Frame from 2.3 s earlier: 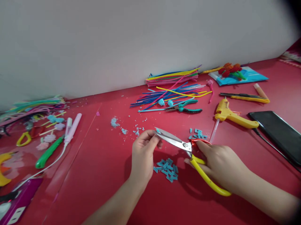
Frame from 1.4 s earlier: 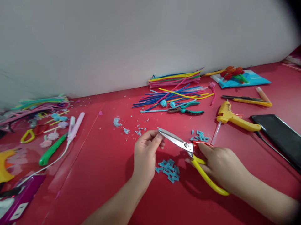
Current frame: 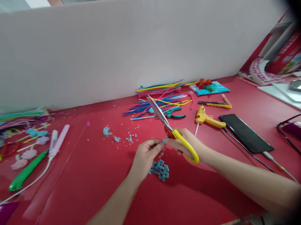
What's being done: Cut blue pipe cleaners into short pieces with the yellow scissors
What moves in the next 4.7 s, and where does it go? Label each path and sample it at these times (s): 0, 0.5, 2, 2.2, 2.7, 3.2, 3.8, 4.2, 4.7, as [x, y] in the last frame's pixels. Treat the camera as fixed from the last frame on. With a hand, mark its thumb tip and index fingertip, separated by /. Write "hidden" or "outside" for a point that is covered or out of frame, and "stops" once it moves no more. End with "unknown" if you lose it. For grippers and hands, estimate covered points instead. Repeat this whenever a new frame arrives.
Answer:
yellow-handled scissors: [171, 130] [167, 136] [178, 148] [178, 147] [179, 147] [182, 143] [183, 135] [179, 141] [182, 135]
short blue pipe cleaner piece: [164, 142] [165, 146] [148, 135] [148, 134] [148, 134] [148, 136] [171, 149] [173, 154] [173, 149]
left hand: [163, 145]/[165, 147] [166, 148]/[165, 148] [150, 138]/[151, 138] [150, 138]/[151, 138] [149, 139]/[152, 139] [150, 139]/[150, 139] [170, 150]/[173, 153] [172, 153]/[175, 156] [169, 147]/[173, 156]
right hand: [168, 142]/[170, 146] [169, 146]/[170, 146] [180, 156]/[187, 152] [180, 156]/[187, 152] [179, 156]/[186, 152] [181, 150]/[186, 146] [176, 146]/[177, 148] [177, 151]/[179, 153] [177, 147]/[179, 150]

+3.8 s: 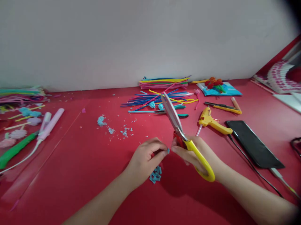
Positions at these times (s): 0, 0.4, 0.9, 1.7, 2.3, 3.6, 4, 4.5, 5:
yellow-handled scissors: [184, 137] [178, 142] [183, 136] [183, 136] [181, 140] [175, 150] stops
short blue pipe cleaner piece: [168, 151] [170, 156] [170, 151] [171, 154] [171, 154] [144, 132] stops
left hand: [167, 151]/[170, 155] [169, 155]/[171, 159] [166, 149]/[169, 159] [171, 154]/[172, 158] [173, 157]/[171, 158] [145, 136]/[147, 136] [144, 135]/[146, 135] stops
right hand: [175, 149]/[175, 151] [175, 154]/[176, 156] [175, 149]/[177, 153] [173, 151]/[175, 156] [174, 152]/[174, 153] [177, 158]/[184, 157] stops

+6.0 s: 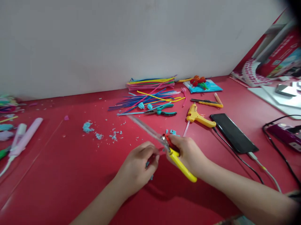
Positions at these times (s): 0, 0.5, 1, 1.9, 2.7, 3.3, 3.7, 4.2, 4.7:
yellow-handled scissors: [166, 145] [178, 123] [173, 130] [171, 134] [166, 142] [163, 150] [163, 144] [164, 147] [165, 147]
short blue pipe cleaner piece: hidden hidden hidden [149, 159] [160, 151] [147, 142] [138, 136] [132, 133] [131, 133]
left hand: [154, 156]/[158, 157] [136, 139]/[135, 140] [139, 139]/[132, 123] [146, 158]/[148, 160] [145, 145]/[146, 144] [156, 159]/[160, 158] [140, 140]/[141, 141] [134, 139]/[134, 138] [134, 139]/[135, 138]
right hand: [168, 151]/[174, 151] [179, 130]/[182, 135] [175, 136]/[180, 139] [174, 141]/[178, 142] [166, 150]/[168, 152] [162, 156]/[167, 157] [165, 155]/[169, 148] [166, 156]/[172, 151] [166, 156]/[174, 152]

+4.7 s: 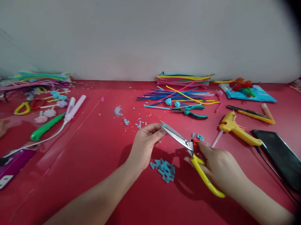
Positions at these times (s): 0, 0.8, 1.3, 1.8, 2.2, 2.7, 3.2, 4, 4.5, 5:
yellow-handled scissors: [191, 149] [192, 149] [192, 142] [207, 134] [201, 140] [194, 142] [189, 147] [189, 148] [189, 148] [192, 141]
short blue pipe cleaner piece: [164, 126] [163, 127] [167, 128] [187, 151] [187, 153] [177, 138] [163, 126] stops
left hand: [166, 132]/[167, 132] [166, 131]/[167, 132] [168, 133]/[169, 132] [187, 153]/[185, 159] [188, 156]/[187, 158] [178, 142]/[176, 142] [164, 131]/[164, 132] [165, 131]/[164, 131] stops
right hand: [192, 159]/[201, 158] [192, 157]/[201, 157] [192, 153]/[201, 151] [190, 148]/[189, 154] [192, 152]/[192, 155] [190, 153]/[198, 152] [189, 157]/[196, 153] [189, 157]/[197, 155] [189, 157]/[199, 156] [191, 152]/[201, 150]

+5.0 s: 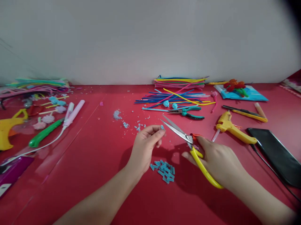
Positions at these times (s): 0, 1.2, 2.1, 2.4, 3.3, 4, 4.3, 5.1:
yellow-handled scissors: [190, 142] [190, 143] [187, 147] [187, 148] [192, 142] [198, 146] [191, 144] [188, 149]
short blue pipe cleaner piece: [162, 128] [172, 137] [160, 128] [160, 128] [172, 134] [186, 155] [170, 135] [161, 128]
left hand: [164, 132]/[164, 132] [175, 142]/[173, 142] [163, 134]/[163, 134] [162, 133]/[162, 133] [173, 138]/[173, 141] [187, 158]/[186, 161] [171, 139]/[170, 138] [163, 135]/[163, 135]
right hand: [190, 153]/[199, 150] [188, 154]/[195, 150] [188, 156]/[196, 154] [189, 156]/[197, 155] [189, 151]/[196, 151] [191, 153]/[193, 157] [188, 155]/[197, 151] [188, 157]/[197, 155]

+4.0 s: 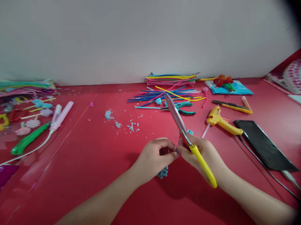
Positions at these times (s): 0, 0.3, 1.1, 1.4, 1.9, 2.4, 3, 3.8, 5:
yellow-handled scissors: [189, 141] [182, 139] [180, 144] [180, 144] [180, 143] [185, 137] [191, 134] [192, 128] [186, 140]
short blue pipe cleaner piece: [177, 150] [160, 132] [152, 126] [151, 126] [150, 126] [153, 126] [177, 148] hidden hidden
left hand: [177, 153]/[177, 156] [162, 135]/[161, 135] [154, 132]/[154, 132] [154, 132]/[154, 132] [153, 131]/[153, 131] [155, 130]/[155, 131] [174, 148]/[176, 152] [154, 140]/[160, 136] [172, 148]/[173, 155]
right hand: [181, 148]/[183, 151] [180, 150]/[188, 145] [180, 152]/[188, 149] [180, 151]/[188, 149] [181, 151]/[189, 148] [183, 147]/[192, 146] [182, 145]/[183, 149] [192, 135]/[198, 138] [180, 153]/[181, 156]

